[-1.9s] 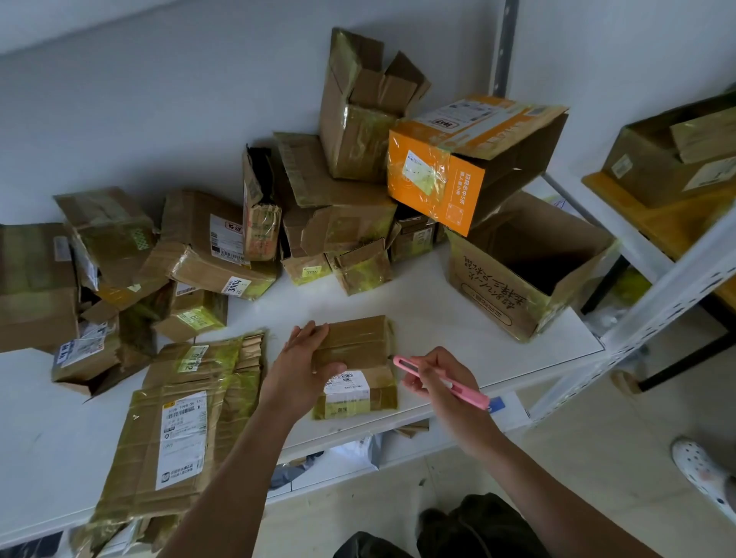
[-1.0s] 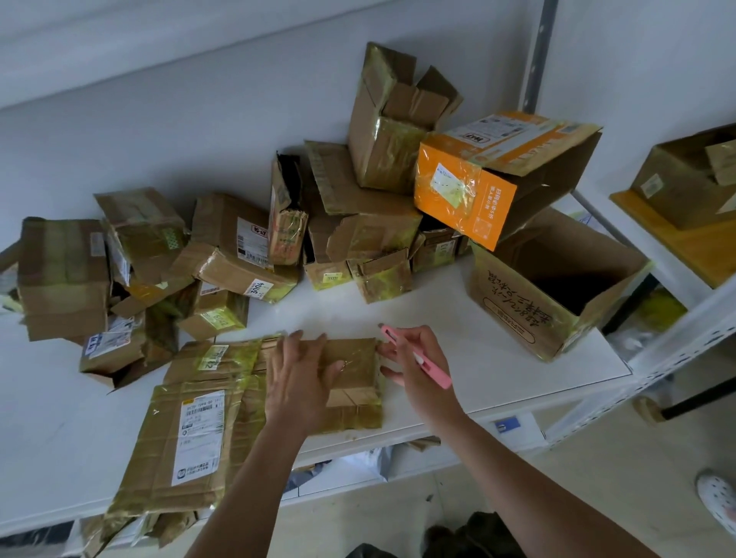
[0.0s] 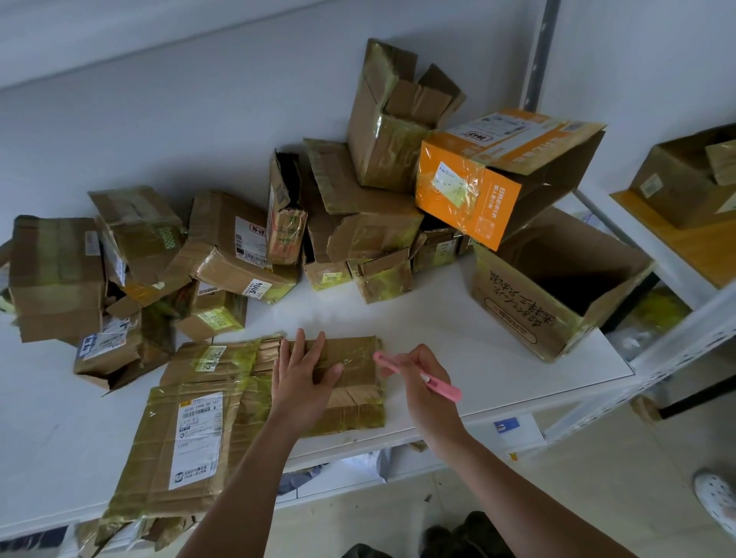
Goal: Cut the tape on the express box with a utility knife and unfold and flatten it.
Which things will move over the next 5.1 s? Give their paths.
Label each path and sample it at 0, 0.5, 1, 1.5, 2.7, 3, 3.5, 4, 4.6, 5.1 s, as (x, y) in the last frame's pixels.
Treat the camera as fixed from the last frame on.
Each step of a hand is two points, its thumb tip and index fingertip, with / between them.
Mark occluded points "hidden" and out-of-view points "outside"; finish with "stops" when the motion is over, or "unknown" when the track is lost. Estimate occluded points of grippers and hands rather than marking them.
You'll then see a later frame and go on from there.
pink utility knife: (419, 375) (423, 370) (435, 358) (439, 367) (431, 392) (437, 404) (382, 366) (370, 366) (340, 365) (373, 350)
small taped cardboard box with shipping label: (336, 383) (336, 385) (336, 384) (336, 385) (335, 384) (335, 384) (332, 379) (331, 383) (320, 385) (337, 381)
left hand: (338, 359)/(320, 327) (337, 359)/(320, 327) (336, 359)/(319, 328) (337, 359)/(319, 327) (338, 359)/(320, 327) (339, 360)/(322, 326) (329, 367)/(275, 330) (330, 379)/(306, 376) (321, 395)/(317, 382) (327, 387)/(320, 375)
right hand: (397, 360)/(398, 374) (402, 354)/(406, 355) (427, 348)/(410, 340) (420, 347)/(417, 357) (410, 373)/(412, 388) (415, 389)/(418, 403) (349, 367)/(369, 368) (336, 386)/(361, 369) (333, 369)/(330, 351) (345, 364)/(365, 352)

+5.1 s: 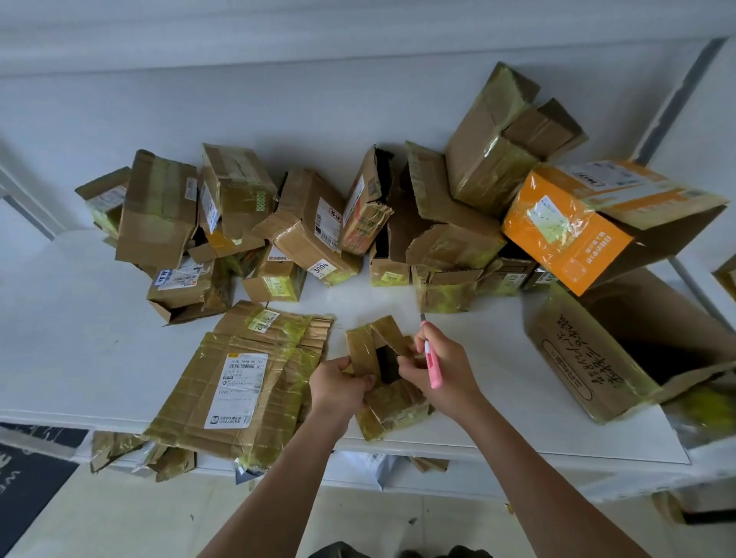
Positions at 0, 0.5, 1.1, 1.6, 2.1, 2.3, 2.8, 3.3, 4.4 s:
pink utility knife: (431, 357) (463, 359) (446, 367) (441, 352) (474, 378) (453, 373) (462, 354) (433, 409) (278, 380)
small taped cardboard box with shipping label: (386, 376) (400, 356) (393, 357) (384, 343) (366, 359) (375, 364) (392, 353) (382, 396) (233, 376)
left hand: (372, 379)/(370, 365) (374, 372)/(374, 343) (377, 370)/(375, 363) (348, 352)/(332, 300) (343, 357)/(322, 355) (354, 360)/(334, 362) (344, 392)/(361, 367) (339, 403)/(344, 408) (233, 421)/(232, 412)
right hand: (400, 362)/(424, 357) (438, 363)/(451, 359) (436, 343)/(438, 366) (422, 332)/(432, 352) (420, 366)/(456, 356) (402, 372)/(444, 363) (435, 371)/(455, 348) (415, 405)/(419, 406) (262, 384)/(260, 345)

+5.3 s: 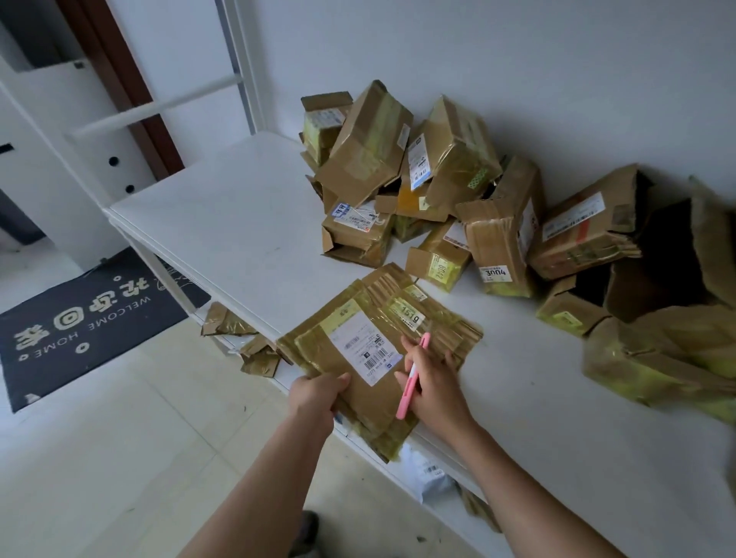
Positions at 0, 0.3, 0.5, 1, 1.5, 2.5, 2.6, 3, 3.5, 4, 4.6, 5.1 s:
pink utility knife: (413, 375) (422, 352) (352, 313) (224, 221) (223, 181) (217, 193) (210, 185) (248, 193) (272, 238) (268, 237) (321, 171) (358, 181)
small taped cardboard box with shipping label: (374, 351) (319, 327) (277, 293) (161, 211) (177, 170) (189, 185) (184, 183) (224, 197) (256, 227) (258, 229) (249, 216) (249, 216)
large flattened cardboard box: (357, 362) (305, 336) (256, 295) (134, 212) (166, 177) (192, 197) (189, 196) (198, 188) stops
left hand: (348, 381)/(334, 378) (289, 357)/(286, 351) (258, 331)/(254, 321) (136, 241)/(137, 250) (147, 187)/(120, 176) (163, 196)/(158, 168) (155, 182)/(157, 165) (194, 194)/(202, 181) (224, 231)/(235, 208) (224, 235)/(235, 214) (267, 177)/(275, 151) (353, 131)/(336, 145)
right hand: (393, 373)/(401, 341) (374, 352)/(414, 333) (305, 314)/(343, 298) (200, 226)/(216, 211) (207, 187)/(216, 176) (205, 196)/(215, 190) (205, 188)/(204, 180) (236, 191)/(247, 182) (257, 243)/(282, 218) (252, 238)/(271, 222) (305, 176)/(330, 134) (344, 190)/(354, 162)

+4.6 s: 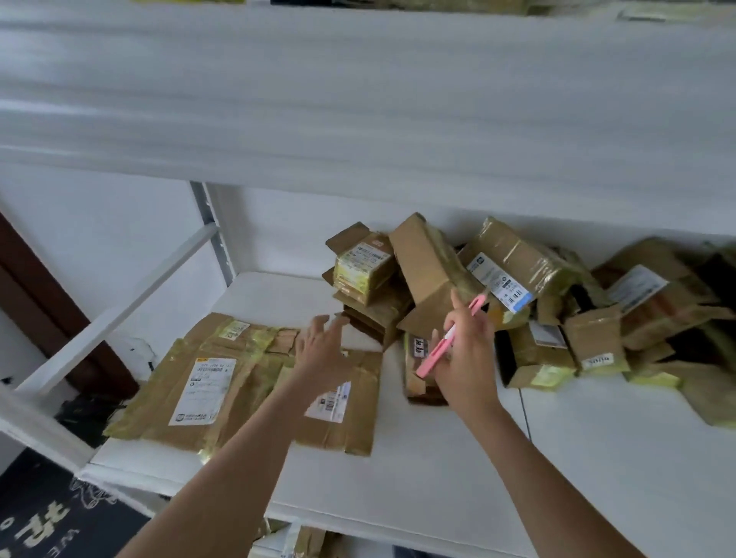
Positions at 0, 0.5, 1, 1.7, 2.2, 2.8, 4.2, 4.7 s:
pink utility knife: (452, 335) (472, 326) (601, 401) outside outside outside outside outside
long taped cardboard box with small white sticker: (435, 274) (429, 274) (501, 373) outside outside outside outside outside
left hand: (361, 352)/(348, 316) (447, 277)/(412, 290) (505, 421)/(498, 416) outside outside outside outside outside
right hand: (427, 343)/(450, 293) (458, 339)/(457, 307) (565, 380)/(586, 391) outside outside outside outside outside

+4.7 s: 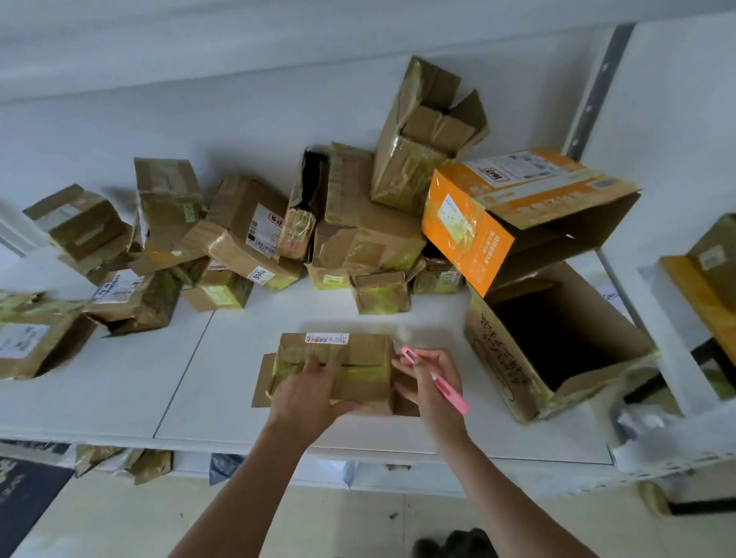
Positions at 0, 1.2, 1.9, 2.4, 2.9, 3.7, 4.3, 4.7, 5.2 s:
pink utility knife: (435, 381) (437, 396) (430, 357) (399, 397) (404, 369) (415, 361) (411, 360) (435, 386) (417, 371)
long taped cardboard box with small white sticker: (335, 372) (335, 371) (339, 374) (335, 407) (353, 411) (319, 387) stops
left hand: (359, 401)/(339, 351) (358, 392)/(343, 350) (370, 388)/(348, 362) (316, 400)/(275, 364) (394, 431)/(350, 356) (340, 393)/(326, 352) stops
right hand: (413, 360)/(410, 360) (410, 376)/(412, 381) (407, 337)/(410, 343) (379, 367)/(379, 374) (387, 346)/(391, 347) (388, 349)/(388, 353) (383, 353)/(392, 359) (402, 377)/(412, 384) (390, 361)/(399, 369)

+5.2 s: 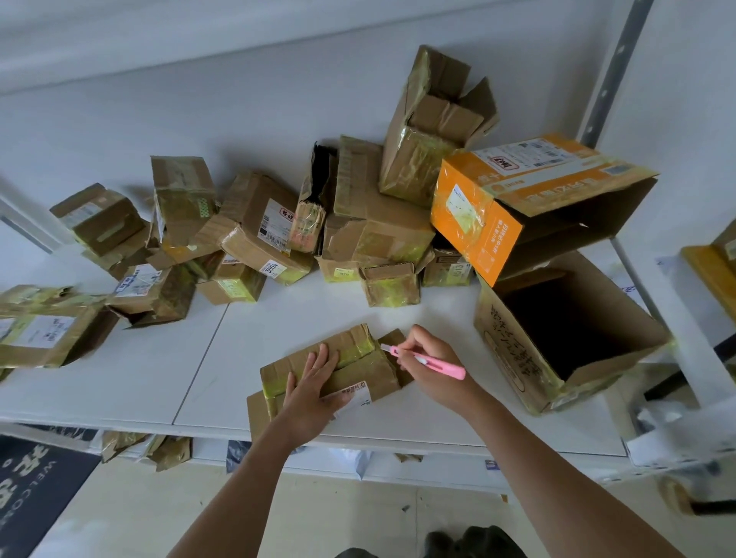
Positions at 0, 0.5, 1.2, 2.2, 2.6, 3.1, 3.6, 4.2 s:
pink utility knife: (425, 361) (423, 363) (438, 378) (412, 395) (372, 359) (377, 341) (417, 358) (417, 358)
long taped cardboard box with small white sticker: (330, 376) (330, 377) (335, 386) (334, 397) (330, 378) (325, 354) stops
left hand: (348, 386)/(334, 345) (351, 388)/(333, 345) (352, 398)/(343, 352) (338, 384)/(312, 356) (329, 357)/(307, 339) (307, 341)/(282, 313) (309, 333)/(279, 301) (307, 333)/(293, 295)
right hand: (398, 351)/(407, 359) (391, 352)/(400, 361) (406, 367)/(416, 375) (387, 371)/(398, 380) (341, 343)/(369, 329) (360, 323)/(381, 309) (377, 335)/(385, 300) (345, 337)/(361, 280)

